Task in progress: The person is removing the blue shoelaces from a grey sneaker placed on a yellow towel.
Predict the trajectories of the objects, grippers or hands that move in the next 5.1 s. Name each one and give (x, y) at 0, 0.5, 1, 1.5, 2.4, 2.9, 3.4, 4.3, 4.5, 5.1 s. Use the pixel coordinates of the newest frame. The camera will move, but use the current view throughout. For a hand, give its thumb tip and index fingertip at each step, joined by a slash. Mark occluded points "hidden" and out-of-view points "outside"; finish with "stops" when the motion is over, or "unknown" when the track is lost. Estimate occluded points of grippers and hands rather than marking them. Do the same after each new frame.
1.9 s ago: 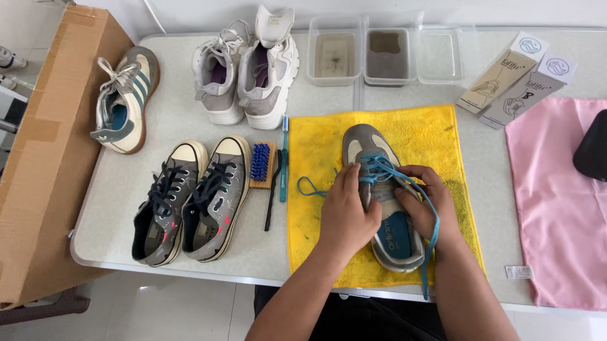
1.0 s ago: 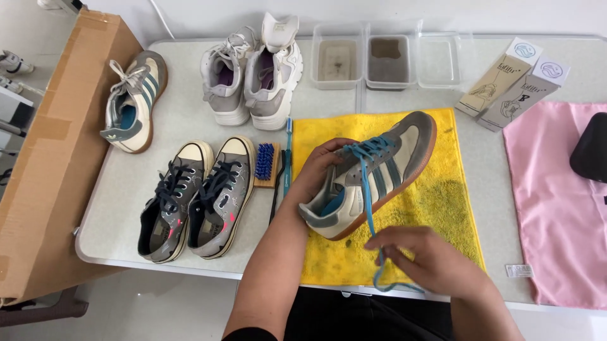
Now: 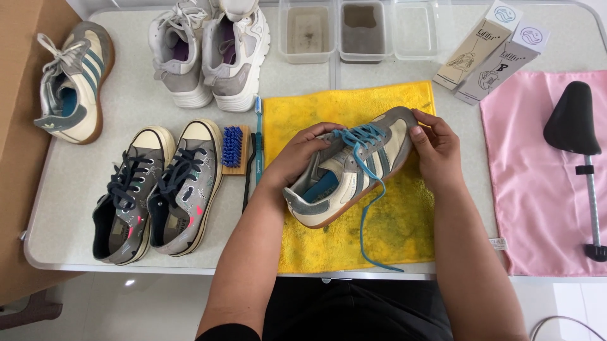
grey and cream sneaker with blue laces: (353, 169) (350, 164) (353, 135) (360, 163) (357, 168) stops
blue shoelace: (361, 142) (361, 142) (361, 142) (364, 141) (368, 141) (368, 143) (368, 142) (375, 145) stops
left hand: (326, 147)/(345, 130) (322, 142)/(338, 121) (324, 131)/(325, 116) (338, 150)/(324, 156) (356, 170)/(351, 154) (343, 152)/(345, 146) (345, 161)/(341, 158) (343, 160)/(359, 142) stops
right hand: (416, 127)/(416, 112) (400, 142)/(415, 111) (423, 128)/(412, 123) (416, 137)/(406, 130) (384, 141)/(386, 126) (400, 130)/(389, 130) (403, 124)/(392, 135) (415, 143)/(402, 144) (447, 141)/(448, 152) (401, 128)/(406, 107)

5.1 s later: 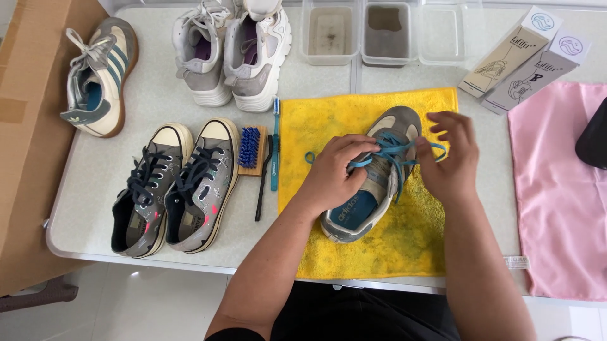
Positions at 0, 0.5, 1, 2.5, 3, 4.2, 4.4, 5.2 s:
grey and cream sneaker with blue laces: (374, 174) (374, 174) (373, 174) (374, 174) (366, 179) stops
blue shoelace: (396, 150) (417, 152) (402, 153) (387, 152) (371, 153) (363, 152) stops
left hand: (358, 166)/(377, 150) (361, 165)/(376, 148) (369, 160)/(373, 149) (373, 161)/(371, 148) (344, 142)/(345, 146) (335, 133)/(337, 122) (338, 138)/(337, 129) (354, 150)/(351, 134)
right hand: (423, 136)/(430, 115) (522, 122)/(507, 132) (449, 135)/(434, 154) (411, 136)/(403, 138) (413, 134)/(401, 140) (391, 145)/(389, 147) (391, 145)/(390, 148) (385, 150)/(388, 146)

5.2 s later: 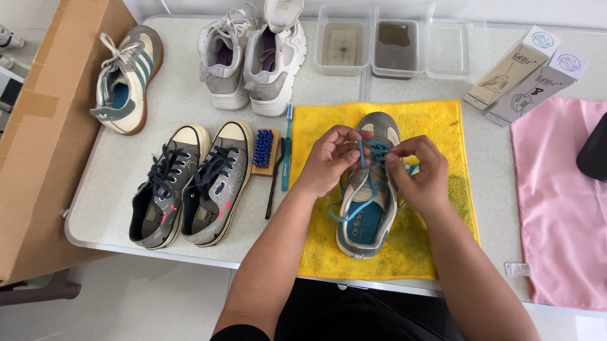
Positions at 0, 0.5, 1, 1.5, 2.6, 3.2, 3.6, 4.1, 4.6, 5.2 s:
grey and cream sneaker with blue laces: (370, 185) (370, 188) (367, 183) (364, 184) (367, 182) (366, 182) (362, 179) stops
blue shoelace: (372, 156) (366, 150) (384, 141) (337, 143) (347, 149) (368, 149) stops
left hand: (362, 153)/(360, 138) (361, 148)/(350, 123) (369, 166)/(367, 159) (284, 114)/(286, 114) (325, 129)/(327, 129) (363, 181)/(358, 160) (346, 147)/(345, 158) (337, 145)/(338, 155) (338, 149)/(342, 154) (339, 172)/(346, 154)
right hand: (391, 155)/(394, 151) (365, 157)/(367, 156) (414, 106)/(401, 109) (357, 169)/(359, 157) (372, 166)/(367, 156) (380, 161)/(384, 157) (393, 154)/(393, 154) (390, 155)/(390, 155) (385, 156)/(386, 157) (390, 156)/(392, 154)

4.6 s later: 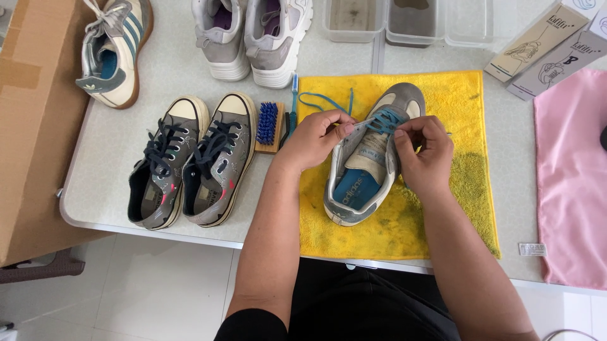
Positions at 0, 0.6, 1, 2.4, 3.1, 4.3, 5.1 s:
grey and cream sneaker with blue laces: (372, 154) (374, 156) (374, 157) (394, 170) stops
blue shoelace: (382, 121) (382, 121) (383, 127) (406, 137) (418, 148) (396, 140) (398, 142)
left hand: (350, 122)/(354, 128) (349, 148)/(358, 128) (364, 135)/(356, 118) (398, 163)/(407, 150) (407, 158)/(402, 156) (400, 165)/(395, 166) (380, 148)/(372, 162)
right hand: (400, 131)/(401, 131) (406, 130)/(407, 128) (423, 125)/(424, 122) (427, 178)/(441, 151) (425, 177)/(444, 149) (423, 176)/(441, 154) (422, 174)/(434, 155)

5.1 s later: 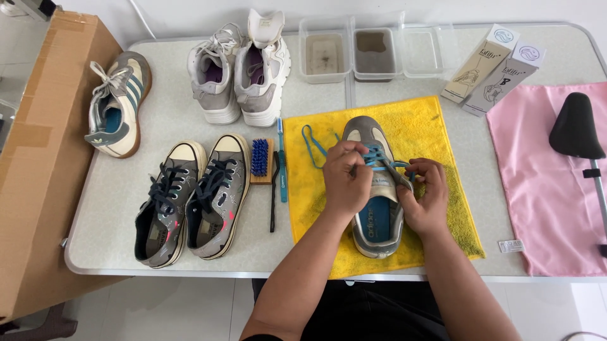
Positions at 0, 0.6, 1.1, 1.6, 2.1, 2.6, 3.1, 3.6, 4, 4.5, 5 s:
blue shoelace: (377, 161) (384, 161) (362, 156) (327, 155) (378, 153) (378, 154) (322, 158) (376, 156) (384, 158) (321, 159) (320, 155)
left hand: (362, 168)/(357, 181) (380, 175)/(384, 173) (326, 128)/(318, 115) (380, 161)/(383, 158) (361, 157)/(361, 155) (360, 147)/(369, 121) (381, 166)/(385, 160) (361, 162)/(361, 159) (380, 165)/(379, 148) (384, 164)/(383, 163) (378, 167)/(388, 153)
right hand: (402, 187)/(410, 170) (400, 188)/(404, 173) (406, 186)/(414, 164) (401, 186)/(410, 165) (401, 187)/(411, 162) (399, 188)/(398, 166) (398, 188)/(402, 166) (398, 185)/(397, 162) (403, 185)/(404, 155) (402, 186)/(400, 156) (405, 180)/(398, 159)

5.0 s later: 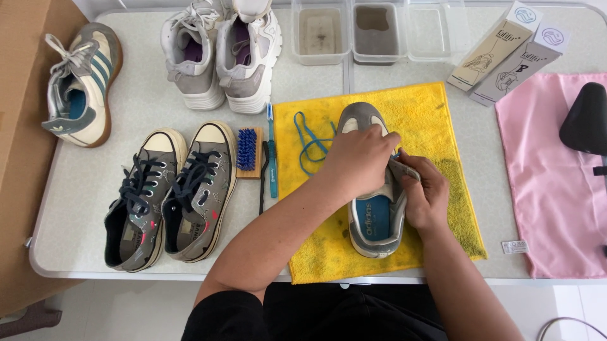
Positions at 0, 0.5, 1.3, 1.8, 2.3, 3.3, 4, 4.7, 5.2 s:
blue shoelace: (312, 149) (305, 139) (308, 141) (309, 141) (307, 140) (306, 136) (377, 150) (363, 156) (386, 153)
left hand: (377, 162)/(388, 147) (375, 150)/(389, 152) (382, 148)/(388, 158) (383, 155)/(387, 160) (390, 149)/(390, 151) (368, 153)/(371, 150) (377, 127)/(380, 135) (339, 105)/(342, 107) (383, 184)/(371, 135)
right hand: (406, 177)/(399, 153) (387, 172)/(402, 151) (397, 162)/(402, 156) (394, 162)/(395, 158) (397, 162)/(398, 155) (394, 169)/(393, 160) (400, 163)/(392, 161) (401, 166)/(397, 162) (415, 173)/(415, 167)

